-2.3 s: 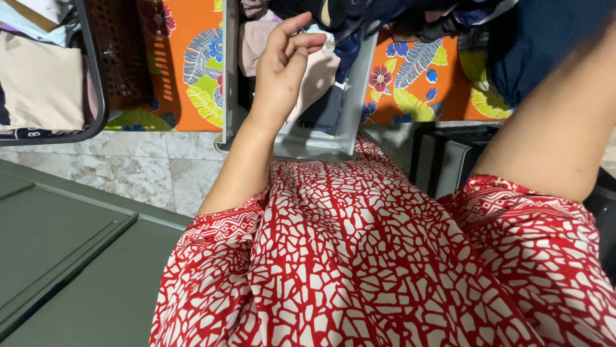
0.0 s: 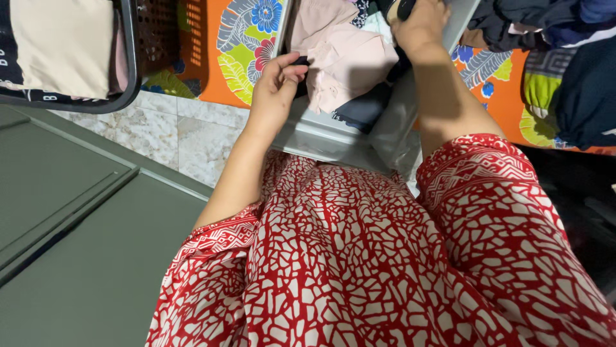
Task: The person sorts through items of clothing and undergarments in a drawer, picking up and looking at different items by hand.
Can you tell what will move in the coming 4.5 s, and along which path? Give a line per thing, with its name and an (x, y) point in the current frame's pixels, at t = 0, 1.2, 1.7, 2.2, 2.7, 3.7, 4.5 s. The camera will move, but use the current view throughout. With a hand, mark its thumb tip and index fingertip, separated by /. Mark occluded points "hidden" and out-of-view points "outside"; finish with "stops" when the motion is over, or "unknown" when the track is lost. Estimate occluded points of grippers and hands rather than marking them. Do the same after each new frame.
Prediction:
pale pink bra: (348, 64) (335, 73) (403, 92) (413, 107) (432, 107) (382, 66) (369, 103)
left hand: (295, 73)/(297, 54) (298, 82)/(299, 63) (334, 78)/(355, 68) (316, 46)/outside (274, 33)/(289, 3) (351, 59)/(357, 28) (341, 58)/(341, 63)
right hand: (393, 20)/outside (357, 67)/(359, 54) (453, 40)/(421, 33) (475, 55)/(454, 24) (513, 56)/(493, 34) (374, 118)/(364, 118) (409, 76)/(409, 49)

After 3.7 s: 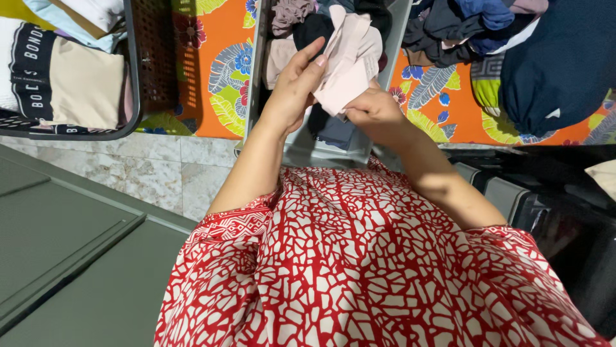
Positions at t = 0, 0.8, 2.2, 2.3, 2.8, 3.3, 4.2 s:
pale pink bra: (346, 63) (338, 86) (357, 82) (357, 84) (349, 67) (341, 85) (358, 70)
left hand: (321, 60)/(325, 41) (314, 60)/(315, 66) (326, 58)/(327, 50) (328, 59)/(333, 51) (330, 58)/(327, 44) (344, 69)/(327, 73) (359, 97)/(353, 91)
right hand: (349, 110)/(341, 112) (365, 62)/(359, 38) (368, 32)/(365, 33) (362, 33)/(360, 33) (368, 33)/(364, 36) (358, 54)/(364, 42) (354, 44)/(368, 38)

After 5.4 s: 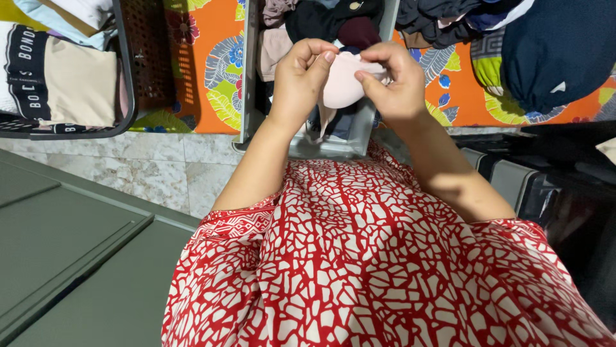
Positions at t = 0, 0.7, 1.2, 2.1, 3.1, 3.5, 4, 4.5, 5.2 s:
pale pink bra: (343, 83) (348, 93) (350, 91) (357, 104) (357, 114) (366, 106) (355, 106) (356, 118) (349, 121)
left hand: (333, 54)/(336, 51) (353, 62)/(354, 58) (352, 59)/(352, 56) (337, 69)/(335, 50) (351, 86)/(348, 85) (344, 101)/(345, 97) (344, 98)/(348, 89) (342, 98)/(338, 98) (322, 105)/(324, 97)
right hand: (359, 75)/(365, 60) (355, 76)/(358, 68) (354, 73)/(358, 68) (360, 67)/(358, 65) (365, 87)/(366, 82) (375, 74)/(380, 76) (362, 75)/(368, 73) (356, 84)/(361, 81) (364, 112)/(358, 109)

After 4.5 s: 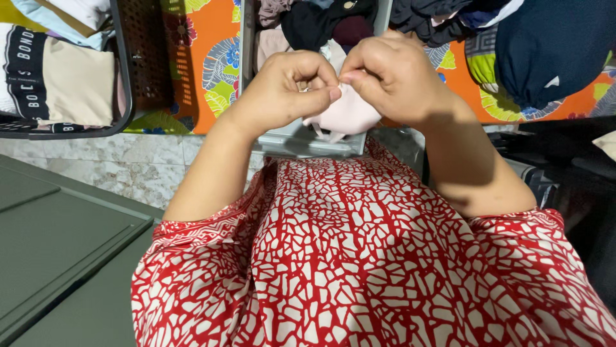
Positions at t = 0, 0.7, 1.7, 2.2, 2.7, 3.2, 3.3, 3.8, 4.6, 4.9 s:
pale pink bra: (348, 112) (342, 116) (344, 103) (350, 95) (331, 76) (335, 84) (332, 83) (337, 91) (339, 94) (345, 85)
left hand: (334, 91)/(330, 92) (314, 99)/(316, 91) (327, 82)/(327, 72) (326, 68)/(319, 52) (328, 57)/(321, 35) (334, 61)/(328, 36) (333, 60)/(329, 36) (349, 56)/(345, 22) (337, 41)/(330, 10) (349, 87)/(334, 21)
right hand: (348, 78)/(353, 74) (357, 106)/(350, 103) (357, 77)/(343, 81) (359, 71)/(353, 74) (357, 71)/(360, 66) (357, 63)/(360, 61) (352, 65)/(357, 62) (345, 58)/(344, 55) (342, 61)/(341, 35) (359, 53)/(365, 25)

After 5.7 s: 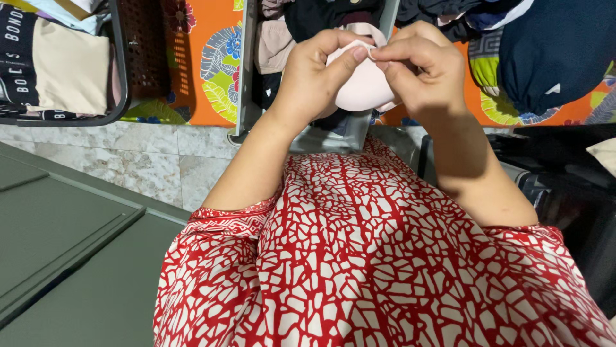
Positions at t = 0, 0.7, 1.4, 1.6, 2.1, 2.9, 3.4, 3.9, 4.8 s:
pale pink bra: (363, 83) (360, 84) (363, 95) (362, 90) (359, 101) (355, 100) (344, 106) (357, 116) (360, 92)
left hand: (365, 54)/(368, 41) (369, 35)/(374, 26) (372, 73)/(363, 57) (354, 55)/(367, 59) (363, 79)/(364, 78) (350, 74)/(359, 20) (348, 89)/(364, 42) (349, 86)/(360, 50) (361, 110)/(346, 31)
right hand: (382, 62)/(380, 58) (363, 72)/(362, 67) (368, 45)/(371, 42) (374, 43)/(377, 44) (371, 85)/(378, 88) (375, 66)/(376, 66) (367, 103)/(369, 91) (362, 107)/(361, 98) (383, 62)/(383, 53)

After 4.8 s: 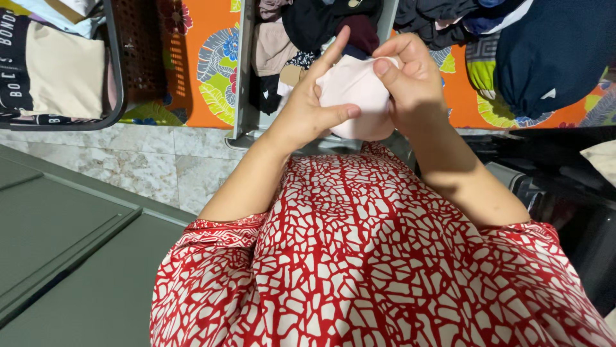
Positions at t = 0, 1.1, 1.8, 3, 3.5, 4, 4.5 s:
pale pink bra: (358, 94) (357, 95) (372, 91) (338, 85) (400, 57) (342, 68) (367, 65)
left hand: (359, 112)/(344, 35) (342, 93)/(334, 22) (318, 102)/(301, 32) (324, 55)/(326, 35) (333, 80)/(325, 31) (333, 64)/(345, 47) (339, 99)/(354, 62)
right hand: (380, 65)/(380, 56) (385, 57)/(383, 62) (441, 29)/(399, 30) (369, 97)/(362, 88) (445, 7)/(423, 8) outside/(440, 3) (406, 40)/(383, 37)

